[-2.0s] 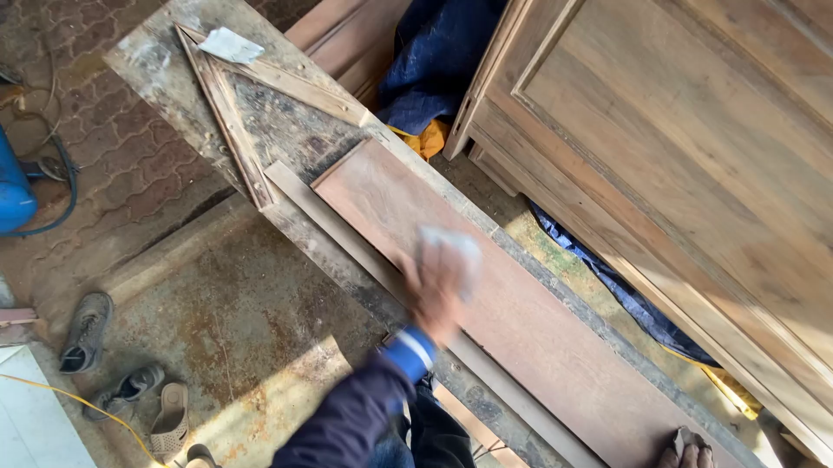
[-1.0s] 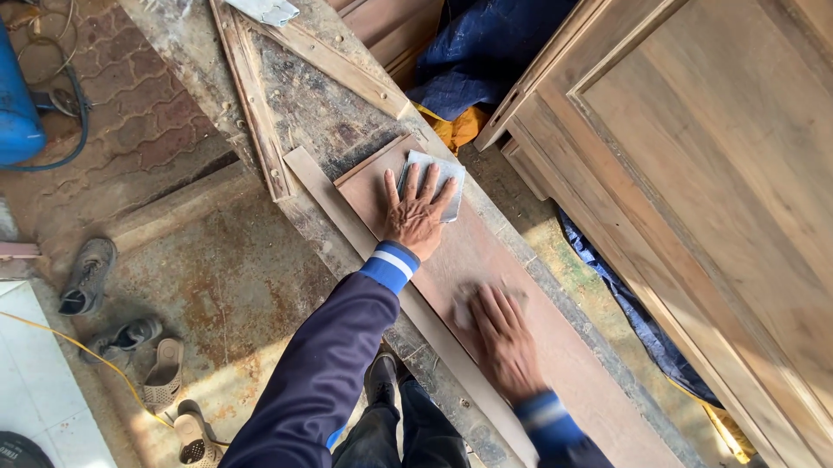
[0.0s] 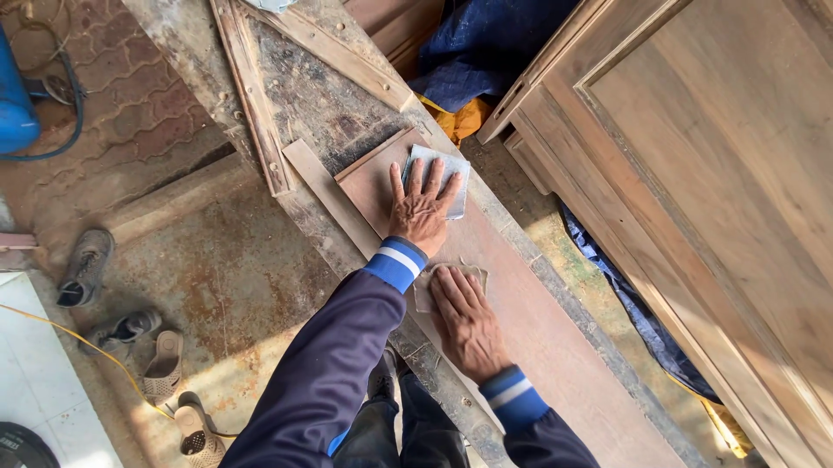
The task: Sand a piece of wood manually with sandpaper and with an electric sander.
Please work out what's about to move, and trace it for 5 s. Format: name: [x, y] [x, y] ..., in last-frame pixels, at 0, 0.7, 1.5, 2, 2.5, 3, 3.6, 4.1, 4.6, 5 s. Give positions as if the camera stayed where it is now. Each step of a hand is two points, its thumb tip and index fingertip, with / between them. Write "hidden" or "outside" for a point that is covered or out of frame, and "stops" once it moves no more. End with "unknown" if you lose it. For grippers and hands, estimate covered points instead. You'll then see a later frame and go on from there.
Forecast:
light blue-grey sandpaper: [436, 181] [434, 179] [481, 255] [426, 200] [442, 230] [454, 294] [458, 285] [556, 346] [631, 425] [624, 392]
crumpled brown sandpaper: [450, 289] [528, 295] [626, 446] outside outside outside outside outside outside outside
left hand: [439, 213]/[456, 171] [442, 214]/[456, 169] [489, 277]/[500, 240] [455, 245]/[461, 208] [469, 277]/[484, 234] [453, 325]/[486, 304] [458, 314]/[475, 284] [545, 379]/[574, 344] [616, 461]/[656, 436] [617, 423]/[655, 402]
right hand: [438, 319]/[439, 284] [517, 314]/[521, 283] [614, 461]/[620, 425] outside outside outside outside outside/[662, 465] outside outside

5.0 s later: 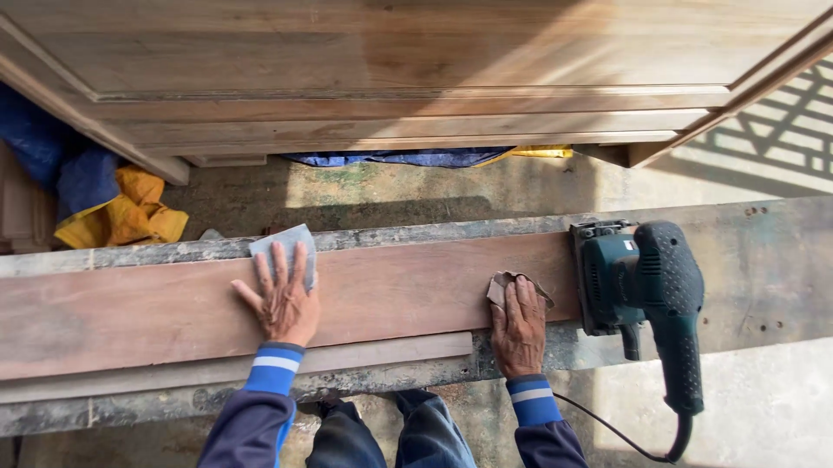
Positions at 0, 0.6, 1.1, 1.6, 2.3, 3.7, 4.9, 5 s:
light blue-grey sandpaper: [284, 259] [309, 267] [326, 266] [352, 319] [237, 314] [240, 311] [389, 335] [319, 336]
crumpled brown sandpaper: [517, 291] [526, 290] [520, 290] [521, 291] [457, 309] [446, 334] [518, 283] [518, 282]
left hand: [325, 277]/[307, 242] [356, 290]/[334, 246] [362, 289]/[346, 248] [375, 344]/[374, 304] [280, 329]/[254, 295] [282, 330]/[254, 293] [390, 365]/[399, 323] [338, 366]/[345, 321]
right hand: [495, 305]/[508, 283] [505, 301]/[519, 280] [503, 302]/[517, 282] [504, 304]/[517, 285] [443, 323]/[451, 297] [422, 354]/[420, 324] [499, 299]/[510, 277] [500, 298]/[511, 276]

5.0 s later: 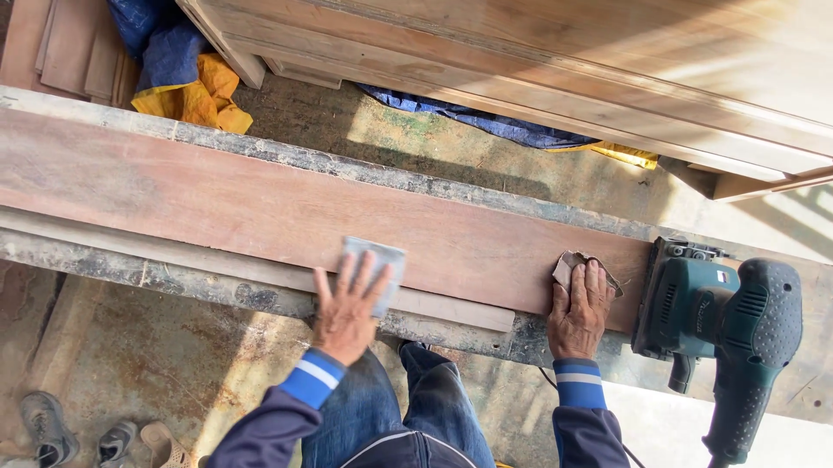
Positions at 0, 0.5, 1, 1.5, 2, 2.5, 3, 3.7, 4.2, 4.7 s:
light blue-grey sandpaper: [371, 274] [423, 287] [504, 310] [421, 284] [273, 235] [286, 237] [494, 295] [358, 236] [249, 220] [244, 218]
crumpled brown sandpaper: [583, 274] [586, 280] [581, 296] [485, 309] [375, 283] [401, 286] [605, 297] [491, 284] [469, 290] [489, 291]
left hand: [381, 308]/[400, 266] [402, 310]/[443, 291] [470, 326]/[516, 324] [385, 294]/[439, 296] [254, 261]/[295, 250] [268, 267]/[311, 253] [452, 308]/[504, 311] [337, 252]/[378, 248] [229, 240]/[266, 226] [226, 241]/[261, 225]
right hand: [559, 285]/[577, 266] [558, 288]/[578, 269] [550, 292]/[577, 284] [466, 307]/[493, 301] [370, 287]/[394, 271] [393, 294]/[408, 275] [575, 292]/[603, 289] [477, 276]/[496, 269] [440, 289]/[458, 282] [465, 290]/[491, 282]

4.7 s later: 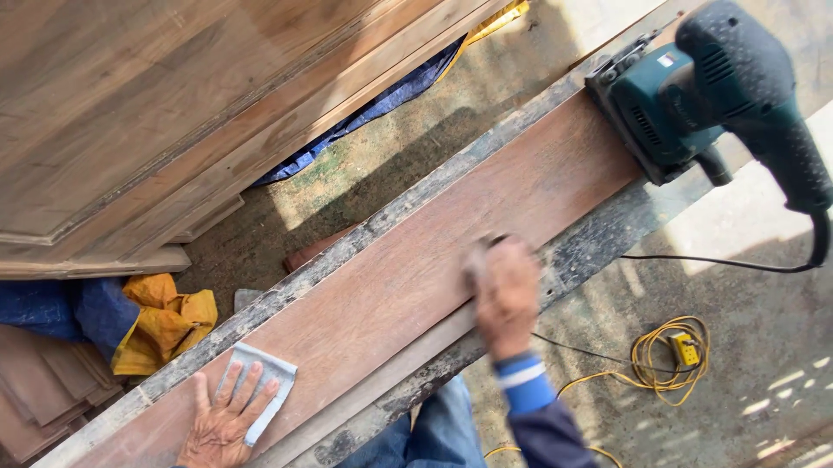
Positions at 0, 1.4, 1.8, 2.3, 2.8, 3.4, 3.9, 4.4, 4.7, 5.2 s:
light blue-grey sandpaper: [255, 391] [299, 389] [301, 386] [335, 328] [415, 227] [463, 220] [185, 433] [184, 436] [194, 432] [185, 436]
crumpled brown sandpaper: [495, 260] [497, 178] [476, 187] [514, 225] [577, 179] [578, 175] [286, 416] [232, 395] [375, 272] [457, 231]
left hand: [260, 422]/[273, 384] [307, 433]/[314, 386] [307, 425]/[314, 382] [353, 354]/[356, 317] [404, 270]/[434, 223] [451, 254]/[479, 215] [213, 451]/[202, 416] [214, 457]/[202, 420] [218, 460]/[208, 414] [212, 456]/[197, 422]
right hand: [475, 278]/[489, 251] [458, 197]/[464, 186] [442, 212]/[439, 194] [489, 240]/[499, 216] [557, 197]/[574, 173] [557, 193]/[573, 168] [294, 425]/[281, 396] [234, 406]/[221, 381] [345, 291]/[346, 271] [417, 247]/[429, 230]

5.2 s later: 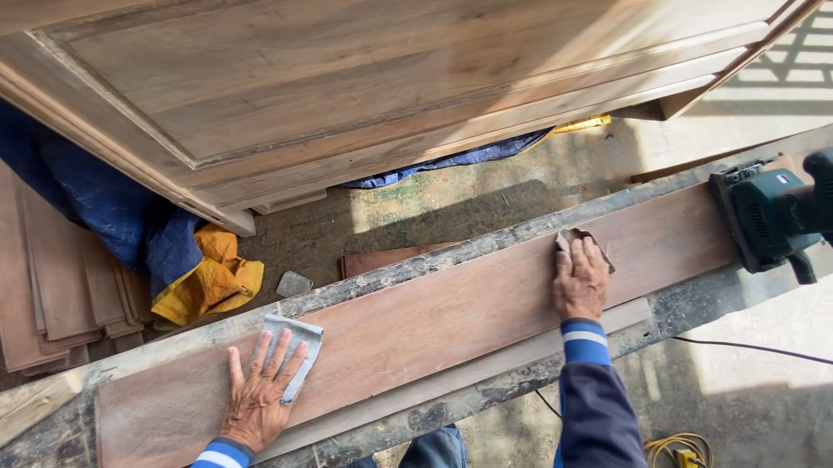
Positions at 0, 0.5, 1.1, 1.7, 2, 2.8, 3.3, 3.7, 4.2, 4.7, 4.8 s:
light blue-grey sandpaper: [286, 356] [379, 318] [447, 299] [379, 328] [384, 323] [529, 282] [189, 402] [161, 410] stops
crumpled brown sandpaper: [582, 251] [584, 238] [558, 243] [531, 255] [501, 274] [667, 246] [282, 360] [412, 288] [492, 280] [425, 357] [495, 345]
left hand: [299, 385]/[305, 346] [379, 350]/[400, 313] [437, 327]/[465, 292] [384, 366]/[400, 316] [389, 360]/[403, 314] [525, 316]/[545, 281] [220, 423]/[212, 384] [187, 432]/[177, 394] stops
right hand: [540, 254]/[552, 244] [568, 250]/[578, 229] [553, 251]/[557, 232] [524, 267]/[530, 243] [500, 278]/[510, 252] [641, 253]/[657, 240] [283, 375]/[285, 338] [382, 303]/[384, 282] [461, 281]/[478, 264] [399, 376]/[407, 350] [451, 354]/[460, 335]

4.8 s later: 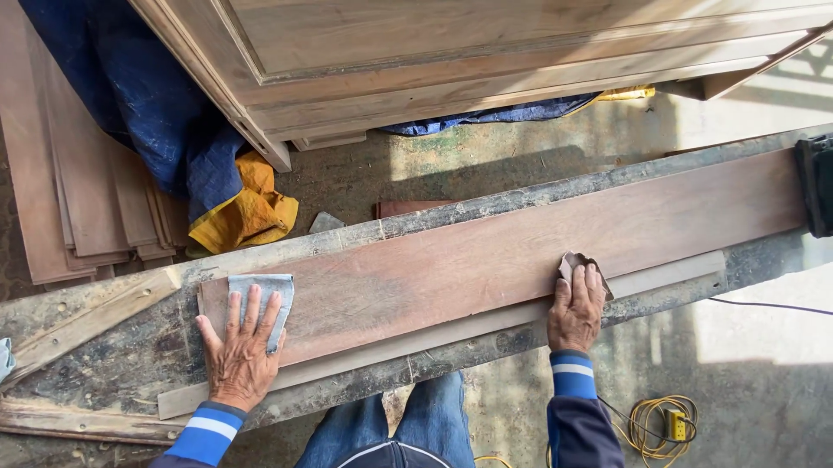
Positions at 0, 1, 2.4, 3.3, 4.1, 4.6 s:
light blue-grey sandpaper: [260, 311] [562, 246] [509, 231] [384, 331] [351, 319] [220, 334]
crumpled brown sandpaper: [583, 276] [696, 222] [599, 243] [425, 248] [369, 260] [374, 280]
left hand: [283, 337]/[276, 297] [556, 277]/[582, 241] [525, 260]/[531, 214] [412, 356]/[384, 315] [375, 339]/[343, 309] [239, 338]/[224, 319]
right hand: [535, 284]/[545, 266] [676, 231]/[693, 213] [602, 253]/[609, 220] [434, 271]/[414, 248] [379, 280]/[358, 260] [378, 302]/[352, 282]

